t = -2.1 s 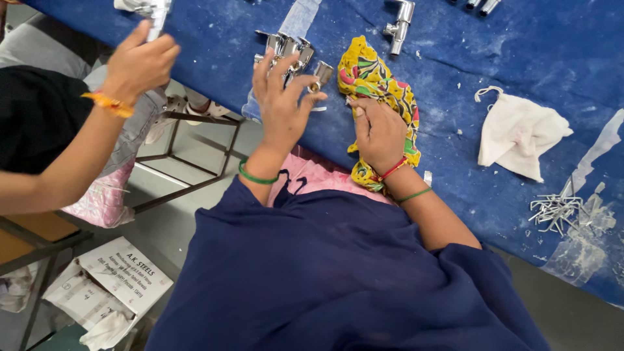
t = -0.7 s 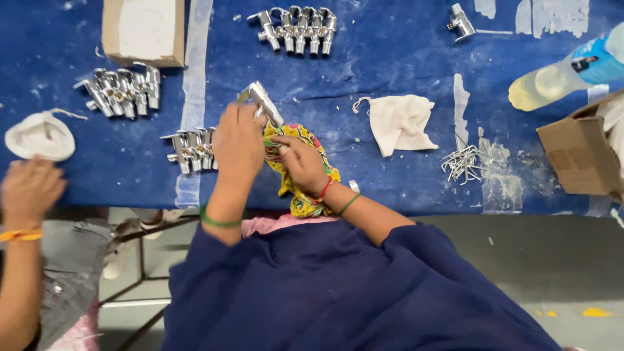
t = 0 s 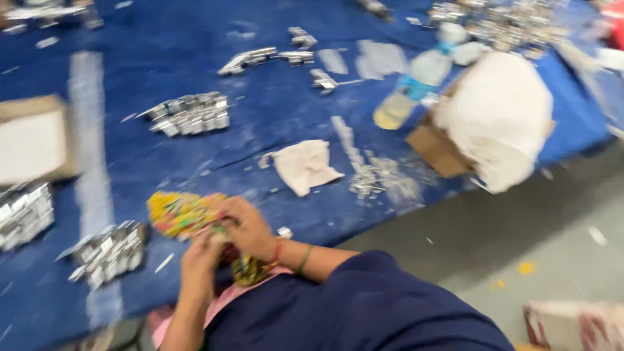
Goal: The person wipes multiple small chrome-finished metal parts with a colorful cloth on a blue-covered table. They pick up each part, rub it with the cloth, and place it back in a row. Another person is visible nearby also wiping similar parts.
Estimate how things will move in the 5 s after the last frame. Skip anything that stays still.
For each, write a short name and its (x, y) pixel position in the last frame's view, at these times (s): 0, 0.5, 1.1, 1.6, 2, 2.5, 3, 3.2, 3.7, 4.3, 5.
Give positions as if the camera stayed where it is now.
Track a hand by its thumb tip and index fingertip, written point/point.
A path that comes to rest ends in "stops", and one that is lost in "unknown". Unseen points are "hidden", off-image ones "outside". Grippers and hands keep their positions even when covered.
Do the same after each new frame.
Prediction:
yellow patterned cloth: (200, 219) (205, 224) (222, 235) (201, 235) (201, 244) (217, 252) (219, 251) (218, 250) (216, 249) (216, 248) (239, 248)
left hand: (218, 239)/(222, 226) (201, 227)/(215, 212) (200, 231)/(218, 221) (199, 236)/(210, 224) (198, 246)/(211, 234) (201, 250)/(212, 240) (206, 249)/(216, 240) (206, 247)/(216, 239) (207, 246)/(217, 235) (198, 247)/(214, 234) (181, 256)/(210, 229)
right hand: (222, 220)/(212, 209) (210, 222)/(200, 201) (262, 249)/(277, 248) (274, 228)/(260, 231) (244, 265)/(229, 276) outside outside outside (271, 255)/(252, 247) (321, 182)/(324, 184) (245, 196)/(251, 200)

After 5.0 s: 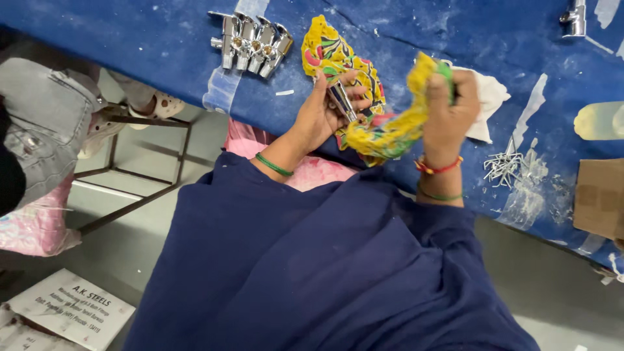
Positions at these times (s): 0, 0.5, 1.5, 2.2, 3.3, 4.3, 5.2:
yellow patterned cloth: (375, 117) (347, 85) (348, 88) (349, 92) (353, 92) (346, 86) (360, 74)
chrome angle valve: (341, 100) hidden hidden hidden (339, 81) (359, 134) hidden
left hand: (318, 73)/(356, 73) (325, 77)/(348, 61) (327, 71)/(352, 67) (334, 76)/(354, 75) (340, 80)/(352, 75) (361, 143)/(367, 131) (345, 114)/(365, 100)
right hand: (438, 75)/(437, 85) (326, 101)/(342, 75) (339, 101)/(339, 85) (334, 112)/(343, 86) (346, 111)/(357, 78) (364, 85)/(347, 69) (319, 148)/(317, 125)

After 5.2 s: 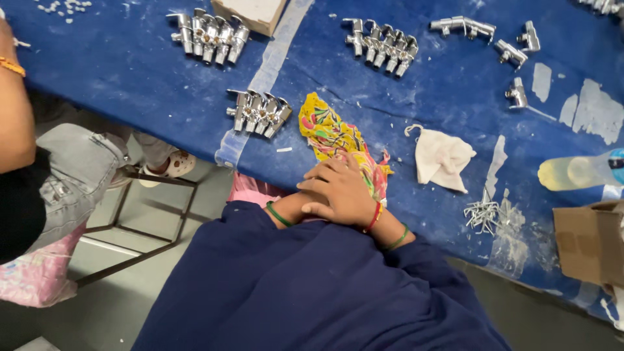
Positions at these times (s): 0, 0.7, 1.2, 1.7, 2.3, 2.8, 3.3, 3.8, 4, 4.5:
yellow patterned cloth: (339, 144) (332, 147) (331, 151) (329, 157) (335, 156) (338, 164) (335, 160) (337, 162) (338, 157) (346, 175)
chrome angle valve: hidden hidden hidden (334, 188) (311, 162) (311, 158) (290, 133) (291, 129) (283, 132) (283, 132)
left hand: (331, 177)/(347, 166) (349, 206)/(355, 192) (350, 202)/(351, 194) (351, 202)/(341, 198) (296, 144)/(324, 146) (310, 164)/(308, 150) (295, 143)/(292, 132) (319, 154)/(318, 143) (316, 148)/(313, 133) (328, 172)/(332, 161)
right hand: (311, 203)/(308, 185) (316, 170)/(306, 157) (307, 176)/(304, 170) (339, 140)/(332, 142) (322, 155)/(331, 127) (329, 147)/(329, 136) (327, 148)/(330, 136) (326, 145)/(328, 134) (340, 150)/(349, 131) (423, 169)/(417, 173)

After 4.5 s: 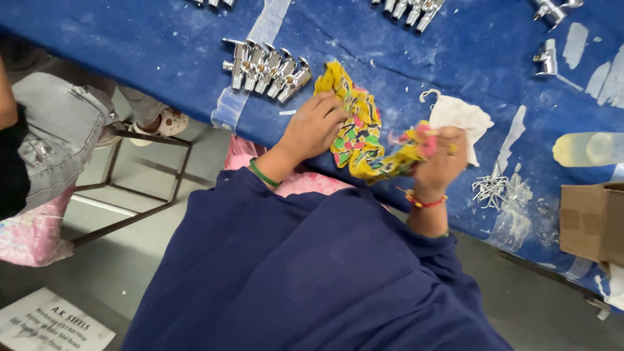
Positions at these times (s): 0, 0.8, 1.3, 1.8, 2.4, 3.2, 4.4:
yellow patterned cloth: (361, 132) (378, 111) (368, 104) (362, 110) (349, 109) (347, 113) (348, 104)
chrome angle valve: (430, 14) (431, 3) (409, 40) (334, 119) (328, 122) (342, 140) hidden
left hand: (341, 127)/(347, 115) (347, 134)/(349, 116) (349, 129)/(350, 106) (323, 87)/(350, 79) (332, 110)/(345, 91) (328, 106)/(368, 107) (372, 164)/(376, 148)
right hand: (449, 131)/(441, 135) (428, 12)/outside (408, 73)/(407, 49) (370, 120)/(358, 93) (363, 128)/(353, 116) (363, 134)/(344, 144) (355, 129)/(346, 122)

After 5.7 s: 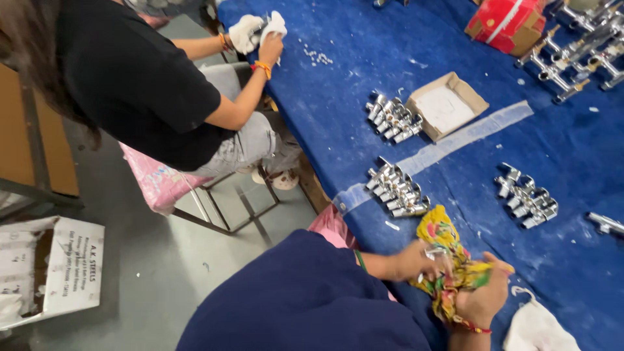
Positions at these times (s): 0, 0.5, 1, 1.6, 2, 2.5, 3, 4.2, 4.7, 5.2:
yellow patterned cloth: (449, 263) (442, 256) (443, 257) (444, 257) (444, 254) (445, 251) (436, 247) (440, 264) (471, 301) (464, 303)
chrome angle valve: (441, 259) hidden hidden (425, 256) (418, 261) (420, 263) (414, 260) (411, 234) (424, 225) (426, 232)
left hand: (444, 263)/(446, 268) (430, 238)/(450, 258) (421, 231)/(444, 245) (421, 228)/(448, 248) (416, 226)/(441, 258) (419, 232)/(444, 254) (409, 228)/(439, 252) (418, 242)/(421, 229) (425, 225)/(428, 217) (468, 196)/(475, 190)
right hand: (507, 264)/(493, 253) (441, 247)/(454, 244) (425, 259)/(438, 243) (419, 257)/(431, 251) (428, 259)/(421, 261) (431, 257)/(415, 269) (428, 254)/(410, 265) (434, 256)/(442, 251) (505, 307)/(529, 306) (460, 275)/(476, 274)

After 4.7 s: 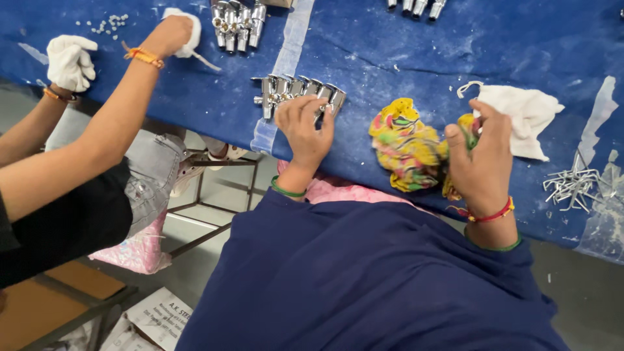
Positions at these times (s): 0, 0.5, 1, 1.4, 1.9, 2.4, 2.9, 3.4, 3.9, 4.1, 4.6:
yellow patterned cloth: (414, 146) (417, 144) (419, 143) (410, 151) (404, 145) (414, 149) (405, 151) (407, 149) (400, 150) (401, 150) (406, 150)
chrome angle valve: (334, 103) (341, 108) (341, 108) (344, 107) (345, 107) (395, 128) (389, 139) (389, 146) (395, 141) (401, 141) (387, 143)
left hand: (329, 107)/(323, 100) (348, 33)/(349, 19) (342, 94)/(332, 85) (341, 120)/(333, 102) (349, 119)/(338, 110) (393, 151)/(390, 137) (390, 154)/(380, 138) (381, 155)/(373, 140) (387, 164)/(387, 151) (391, 165)/(386, 150) (372, 148)/(377, 133)
right hand: (445, 128)/(470, 105) (397, 122)/(413, 105) (416, 121)/(412, 111) (416, 125)/(407, 116) (445, 107)/(437, 101) (391, 126)/(403, 97) (403, 132)/(410, 92) (424, 123)/(430, 85) (391, 143)/(381, 118) (405, 137)/(394, 129) (390, 149)/(390, 138)

